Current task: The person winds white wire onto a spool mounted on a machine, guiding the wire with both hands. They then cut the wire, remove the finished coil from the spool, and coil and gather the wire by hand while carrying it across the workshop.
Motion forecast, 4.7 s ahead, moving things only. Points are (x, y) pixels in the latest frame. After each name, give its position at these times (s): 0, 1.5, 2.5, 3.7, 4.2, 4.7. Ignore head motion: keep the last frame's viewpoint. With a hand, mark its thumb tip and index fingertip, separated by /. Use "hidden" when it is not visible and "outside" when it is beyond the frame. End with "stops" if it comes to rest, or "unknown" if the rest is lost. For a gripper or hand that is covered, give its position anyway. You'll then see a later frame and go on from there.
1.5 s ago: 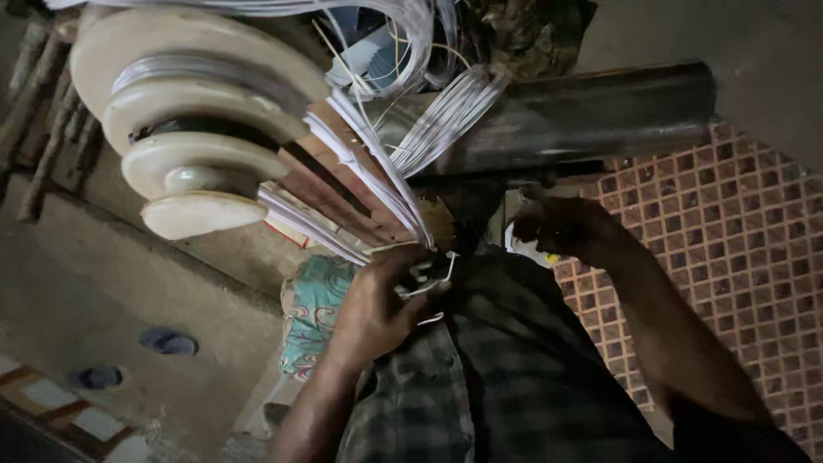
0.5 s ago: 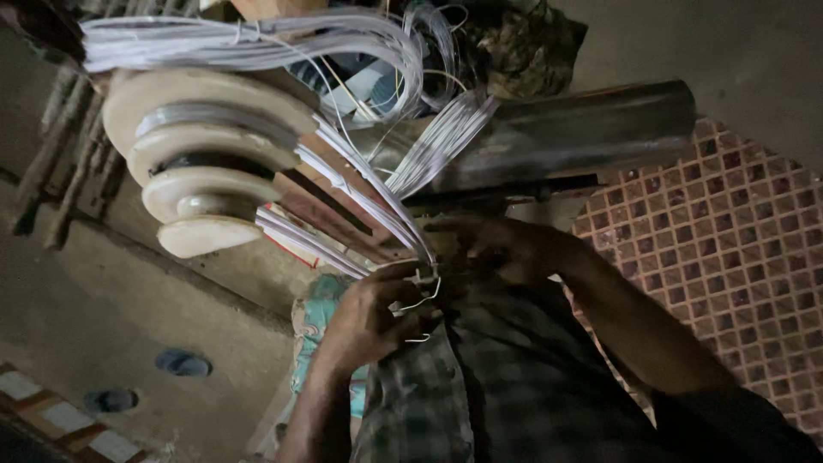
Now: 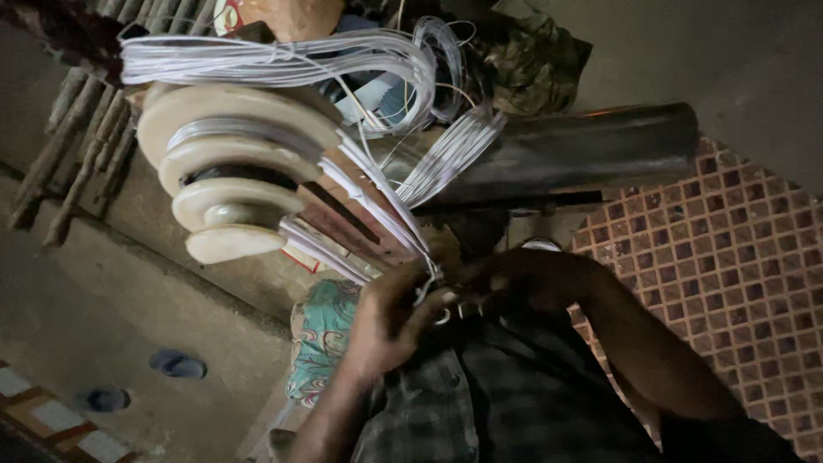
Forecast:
metal pliers: (473, 293) (462, 282) (471, 294) (513, 256) hidden hidden
short bent white wire scraps: (432, 298) (445, 323) (448, 333) (421, 340) (379, 355) (281, 280)
left hand: (441, 299)/(433, 270) (449, 325)/(453, 314) (430, 345)/(446, 321) (406, 355)/(432, 334) (393, 377)/(390, 335) (286, 261)/(283, 267)
right hand: (523, 309)/(474, 279) (503, 294)/(501, 266) (518, 306)/(500, 282) (545, 286)/(551, 284) (559, 283)/(546, 277) (493, 270)/(488, 229)

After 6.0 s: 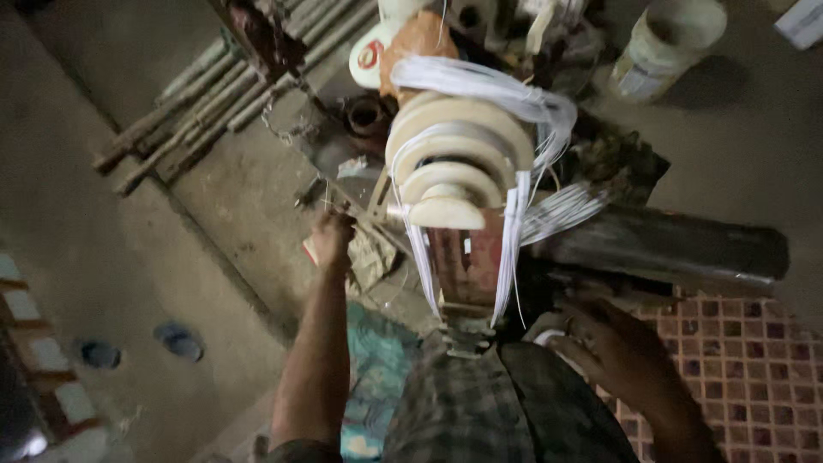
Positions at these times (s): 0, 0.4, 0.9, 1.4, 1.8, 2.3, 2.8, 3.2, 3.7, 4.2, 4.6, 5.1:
stepped winding spool with wooden base and wound wire: (457, 212) (457, 212) (457, 212) (457, 212) (475, 228) (459, 212) (513, 197) (514, 262) outside outside outside outside
tied coil of white wire: (495, 90) (495, 90) (495, 90) (495, 90) (495, 90) (471, 90) (484, 83) (493, 99) (589, 307) hidden outside outside
left hand: (343, 208)/(350, 201) (379, 146)/(387, 130) (443, 290)/(441, 26) (431, 209)/(445, 13) (451, 213)/(456, 90) (423, 190)/(415, 66) (468, 163)/(495, 54) (482, 263)/(482, 158) outside/(418, 441) outside outside outside
right hand: (551, 341)/(560, 303) (536, 317)/(544, 272) (504, 335)/(507, 287) (588, 232)/(625, 172) (508, 136)/(538, 58) (498, 108)/(487, 96) (512, 103)/(517, 95) (535, 67)/(526, 46) (612, 117)/(613, 66) outside outside outside

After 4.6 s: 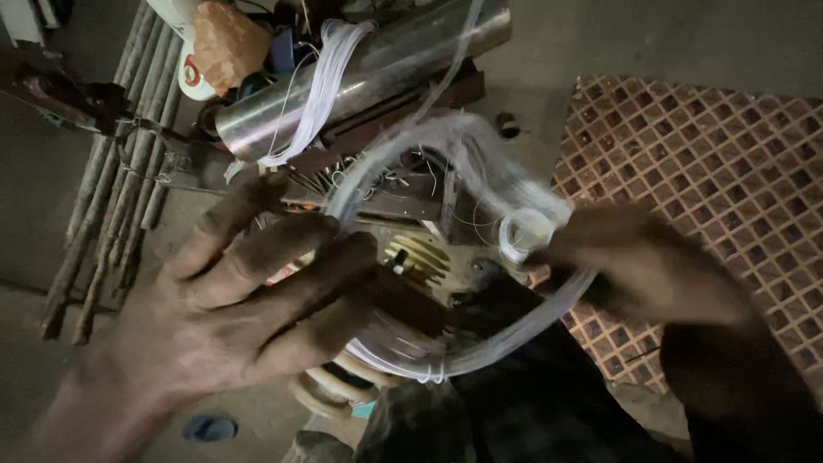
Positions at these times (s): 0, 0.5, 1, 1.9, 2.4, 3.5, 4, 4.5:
stepped winding spool with wooden base and wound wire: (373, 328) (406, 296) (441, 286) (367, 364) (317, 418) outside outside outside
tied coil of white wire: (450, 225) (436, 222) (443, 241) (364, 356) (324, 412) (305, 456) outside outside
metal pliers: hidden hidden hidden hidden hidden hidden (440, 170) (423, 197)
left hand: (352, 296)/(360, 284) (406, 290)/(422, 253) (402, 272)/(414, 237) (407, 378)/(372, 350) (344, 426)/(304, 394) outside outside outside
right hand: (562, 298)/(541, 270) (474, 330)/(471, 252) (446, 297)/(429, 232) (412, 371)/(405, 341) (383, 453)/(347, 393) (442, 171)/(441, 162) (436, 175)/(428, 166) (425, 210)/(423, 211)

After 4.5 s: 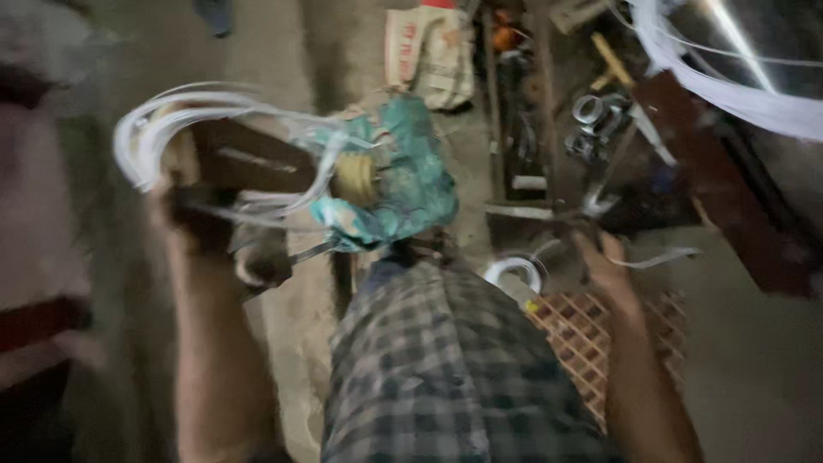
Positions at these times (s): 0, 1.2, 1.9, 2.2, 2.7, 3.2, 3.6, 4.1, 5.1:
stepped winding spool with wooden base and wound wire: (238, 161) (210, 156) (206, 147) (205, 148) (199, 134) (197, 134) (201, 132) (210, 131) (219, 135)
tied coil of white wire: (244, 148) (227, 144) (217, 138) (214, 138) (211, 125) (205, 124) (213, 124) (220, 118) (231, 124)
metal pliers: (588, 221) (193, 170) (199, 119) (200, 100) (193, 96) (163, 79) (215, 97) (146, 64) (240, 88)
left hand: (154, 181)/(180, 129) (175, 169)/(182, 142) (183, 163)/(202, 147) (179, 152)/(199, 141) (173, 137)/(197, 129) (167, 143)/(194, 121) (177, 142)/(193, 121) (185, 138)/(206, 125) (191, 141)/(203, 115)
right hand: (574, 228)/(568, 222) (310, 210)/(298, 179) (342, 150)/(314, 144) (336, 118)/(332, 105) (328, 145)/(309, 123) (310, 100)/(290, 82) (338, 142)/(329, 123) (305, 89)/(286, 73) (361, 128)/(357, 115)

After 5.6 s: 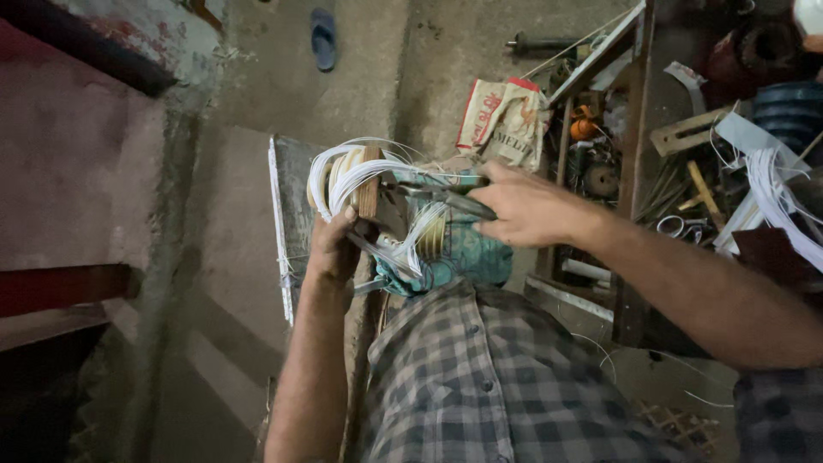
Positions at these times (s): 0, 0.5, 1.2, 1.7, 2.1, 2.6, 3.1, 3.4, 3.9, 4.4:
stepped winding spool with wooden base and wound wire: (368, 199) (374, 201) (381, 201) (378, 208) (382, 209) (427, 218) (429, 220) (418, 215) (395, 210) (395, 209)
tied coil of white wire: (383, 195) (390, 195) (395, 200) (396, 205) (406, 200) (453, 213) (451, 216) (440, 212) (427, 207) (422, 206)
metal pliers: (444, 192) (444, 182) (458, 188) (624, 260) (672, 306) (670, 311) (668, 317) stops
left hand: (352, 203)/(356, 182) (357, 210)/(360, 186) (367, 208)/(368, 187) (344, 228)/(355, 199) (361, 225)/(363, 201) (433, 246)/(416, 206) (438, 249)/(427, 213) (426, 247)/(418, 210) (402, 244)/(395, 204) (396, 242)/(388, 203)
right hand: (481, 233)/(475, 216) (462, 195)/(468, 179) (477, 214)/(479, 193) (602, 261)/(619, 254) (660, 304)/(674, 308) (609, 296)/(631, 305) (482, 216)/(467, 211) (466, 208)/(459, 210) (438, 224)/(427, 210) (440, 221)/(431, 197)

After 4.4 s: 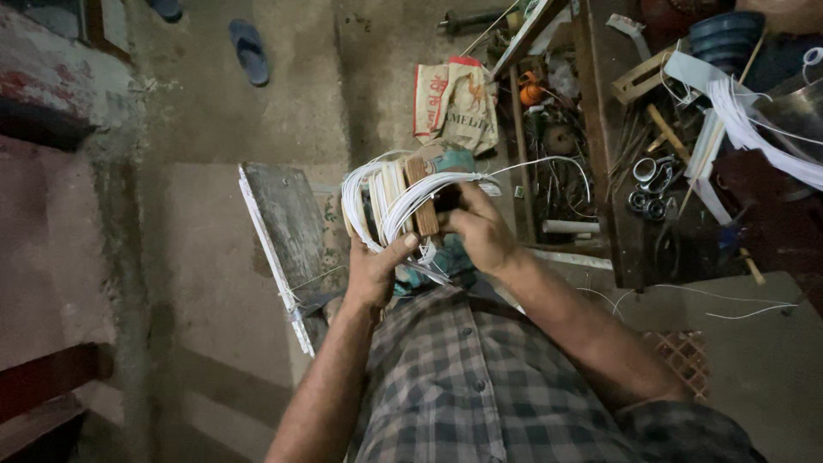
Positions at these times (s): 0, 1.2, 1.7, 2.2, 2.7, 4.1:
stepped winding spool with wooden base and wound wire: (401, 206) (401, 202) (406, 195) (413, 185) (421, 176) (396, 244)
tied coil of white wire: (428, 195) (431, 197) (447, 191) (454, 190) (462, 167) (387, 218)
left hand: (413, 239)/(391, 201) (413, 232)/(408, 209) (413, 217)/(403, 191) (404, 213)/(411, 188) (396, 200)/(434, 186) (373, 305)/(352, 292)
right hand: (451, 206)/(434, 185) (436, 196)/(425, 206) (437, 243)/(433, 224) (421, 262)/(421, 235) (440, 242)/(457, 208) (440, 245)/(427, 233)

